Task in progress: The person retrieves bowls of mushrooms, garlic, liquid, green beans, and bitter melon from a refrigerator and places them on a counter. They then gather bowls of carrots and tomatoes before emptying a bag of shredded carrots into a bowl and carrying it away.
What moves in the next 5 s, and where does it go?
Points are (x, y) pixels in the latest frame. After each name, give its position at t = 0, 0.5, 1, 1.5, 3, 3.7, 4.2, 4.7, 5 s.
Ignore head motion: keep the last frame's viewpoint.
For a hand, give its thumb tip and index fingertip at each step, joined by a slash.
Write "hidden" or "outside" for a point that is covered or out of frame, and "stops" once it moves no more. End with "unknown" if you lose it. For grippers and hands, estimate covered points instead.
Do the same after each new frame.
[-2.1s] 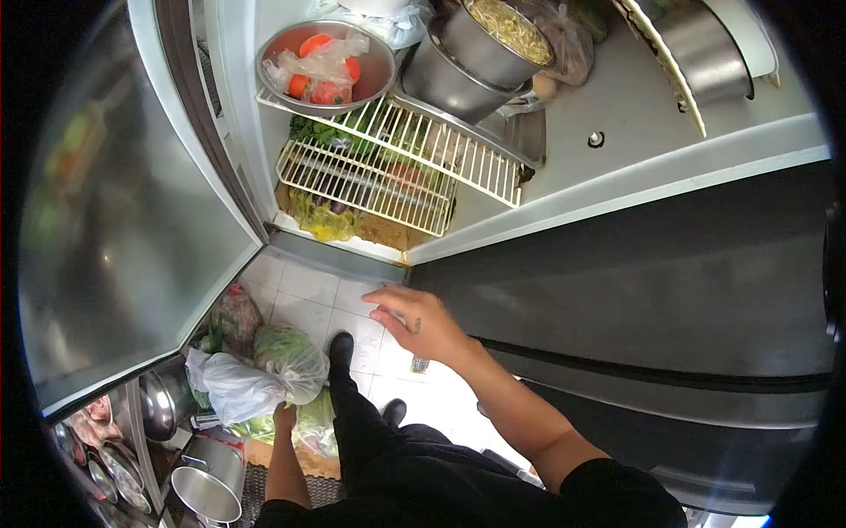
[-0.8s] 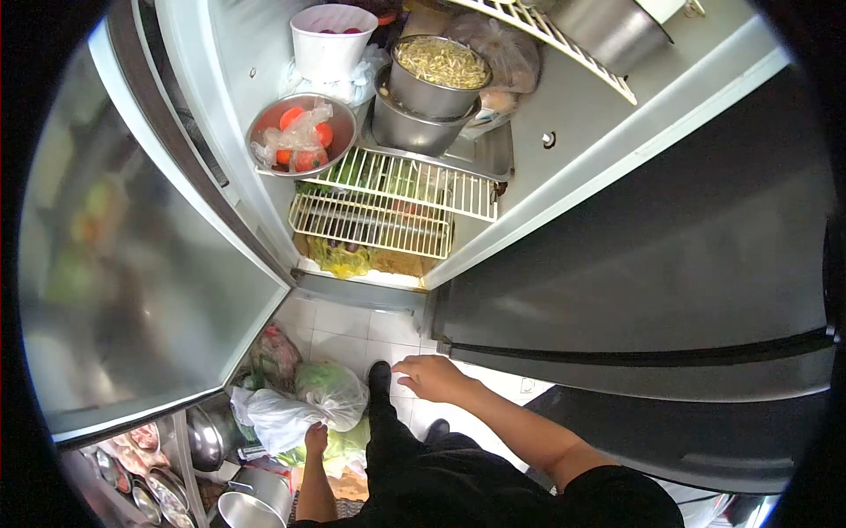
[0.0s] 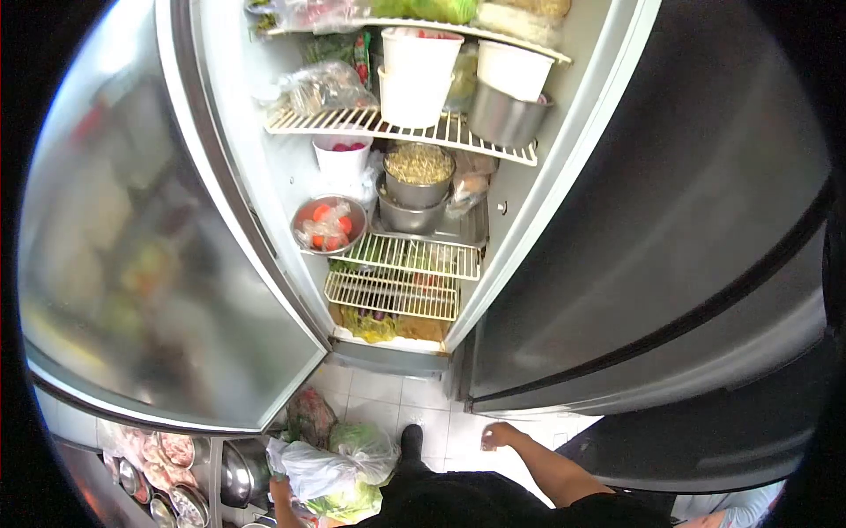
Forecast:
glass refrigerator door: (152, 257) (152, 257) (123, 213) (125, 207) (122, 241) (122, 247) (131, 252) (158, 295) (201, 317)
left hand: (286, 475)/(281, 474) (244, 454)/(212, 448) (226, 443)/(197, 430) (206, 431)/(185, 424) (252, 465)/(245, 461) (253, 465)/(244, 460) (274, 467)/(258, 461) (303, 471)/(291, 467) (362, 481)/(350, 473)
right hand: (481, 441)/(484, 436) (507, 438)/(508, 436) (460, 420)/(462, 413) (426, 408)/(422, 393) outside outside (386, 283)/(382, 271) (480, 450)/(482, 432) (545, 477)/(550, 456)

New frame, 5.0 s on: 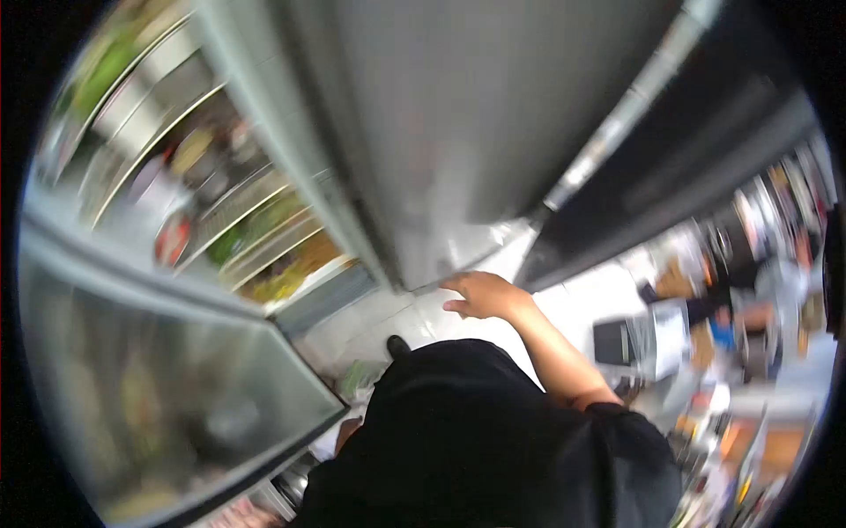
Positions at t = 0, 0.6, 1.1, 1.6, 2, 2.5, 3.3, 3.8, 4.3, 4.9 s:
glass refrigerator door: (165, 383) hidden hidden (188, 333) (116, 406) (67, 399) (71, 408) (83, 347) (221, 291) hidden
bag of shredded carrots: hidden hidden hidden hidden hidden hidden (147, 112) (393, 326) (711, 370) (712, 290)
left hand: (358, 412)/(347, 411) (368, 351)/(355, 345) (370, 317)/(361, 310) (370, 380)/(359, 376) (343, 424)/(327, 433) (321, 425)/(316, 425) (315, 431)/(312, 433) (366, 354)/(346, 337) (342, 306)/(326, 297) (691, 264)/(696, 283)
right hand: (448, 307)/(445, 285) (574, 319)/(577, 300) (564, 339)/(569, 331) (496, 330)/(492, 310) (278, 311)/(257, 290) unknown

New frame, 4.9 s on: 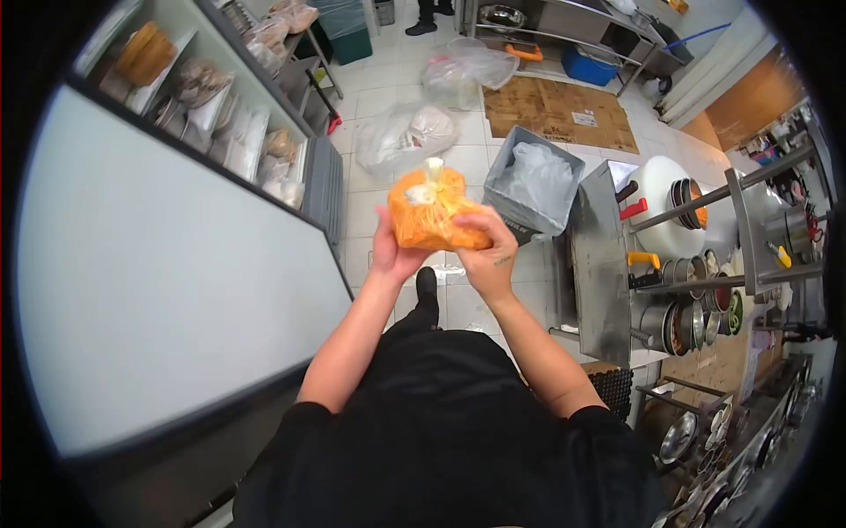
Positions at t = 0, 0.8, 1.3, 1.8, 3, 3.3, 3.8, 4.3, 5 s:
bag of shredded carrots: (434, 211) (553, 98) (564, 89) (643, 103) (633, 101) (633, 101) hidden hidden hidden
left hand: (383, 210)/(429, 198) (546, 81)/(549, 76) (552, 57)/(564, 69) (455, 83)/(456, 89) (346, 185)/(345, 190) (322, 145)/(321, 145) (311, 132)/(308, 133) (301, 82)/(296, 84) (229, 7)/(227, 10)
right hand: (458, 239)/(462, 218) (566, 113)/(584, 113) (571, 93)/(592, 101) (646, 107)/(664, 120) (456, 69)/(456, 66) (466, 113)/(465, 113) (387, 74)/(382, 75) (319, 41)/(313, 45) outside

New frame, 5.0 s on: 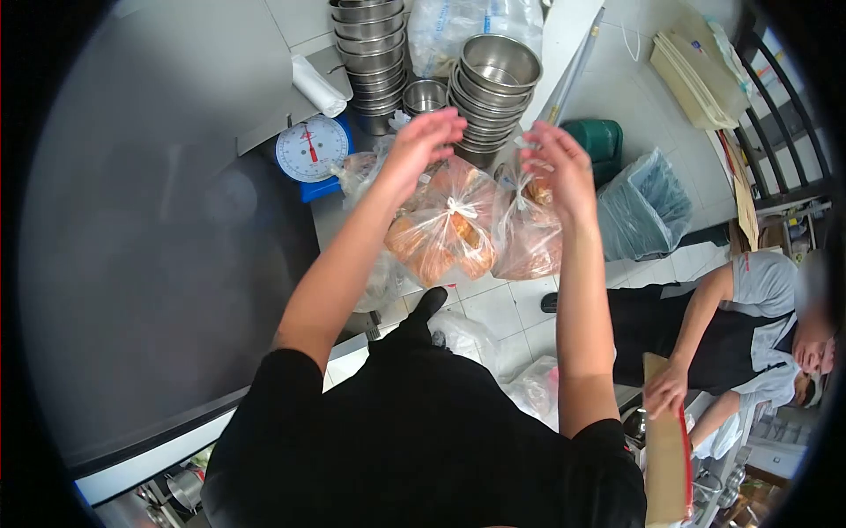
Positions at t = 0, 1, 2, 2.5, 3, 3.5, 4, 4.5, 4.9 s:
stack of three steel bowls: (498, 74) outside outside outside outside stops
deep steel bowl: hidden (456, 47) (456, 47) (456, 47) (456, 47) (487, 73) stops
left hand: (450, 124)/(456, 112) (403, 31)/(412, 22) outside outside outside (448, 78)/(451, 58) (456, 95)/(450, 67) (454, 91)/(450, 64) (459, 84)/(452, 61)
right hand: (544, 135)/(535, 126) (568, 13)/(558, 17) outside outside (518, 22)/(514, 20) (530, 95)/(535, 94) (530, 96)/(537, 95) (526, 91)/(531, 97) (525, 89)/(533, 98)

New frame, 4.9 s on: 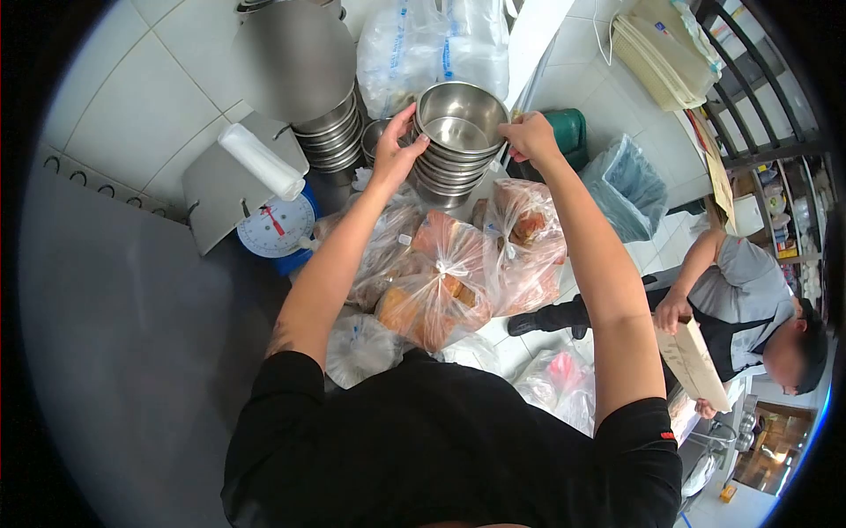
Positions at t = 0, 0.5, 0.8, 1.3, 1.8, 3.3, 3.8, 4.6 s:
deep steel bowl: (461, 120) (487, 97) (488, 106) (646, 105) (726, 132) (509, 479) outside outside
left hand: (429, 137)/(416, 106) (469, 160)/(422, 83) (471, 166)/(424, 84) (386, 137)/(374, 86) (305, 125)/(302, 92) (534, 463)/(542, 457) (531, 466)/(538, 457) outside
right hand: (502, 128)/(511, 135) (533, 120)/(543, 121) (512, 169)/(555, 108) (688, 145)/(654, 139) (733, 165)/(716, 137) (511, 502)/(496, 491) outside/(422, 525) outside

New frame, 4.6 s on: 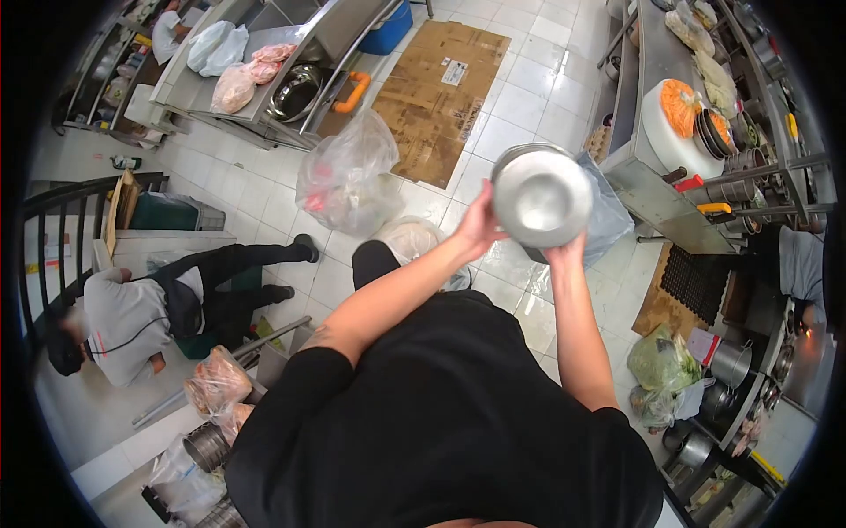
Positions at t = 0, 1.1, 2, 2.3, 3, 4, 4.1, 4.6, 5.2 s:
bag of shredded carrots: (678, 107) (678, 107) (678, 107) (678, 107) (678, 107) (669, 69) (668, 69) (668, 66) (675, 74)
deep steel bowl: (542, 199) (556, 143) (577, 102) (608, 44) (682, 50) stops
left hand: (483, 178)/(514, 189) (401, 89)/(399, 85) (430, 1)/(429, 5) (410, 33)/(403, 37) (646, 16)/(659, 19) (677, 28)/(682, 32) (676, 29)/(685, 34) (687, 53)/(691, 57) (689, 60)/(691, 61)
right hand: (582, 196)/(557, 183) (569, 112)/(561, 112) (605, 84)/(599, 84) (622, 8)/(625, 18) (686, 53)/(689, 53) (677, 57)/(685, 61) (671, 53)/(681, 59) (681, 51)/(683, 55) (698, 181)/(699, 186)

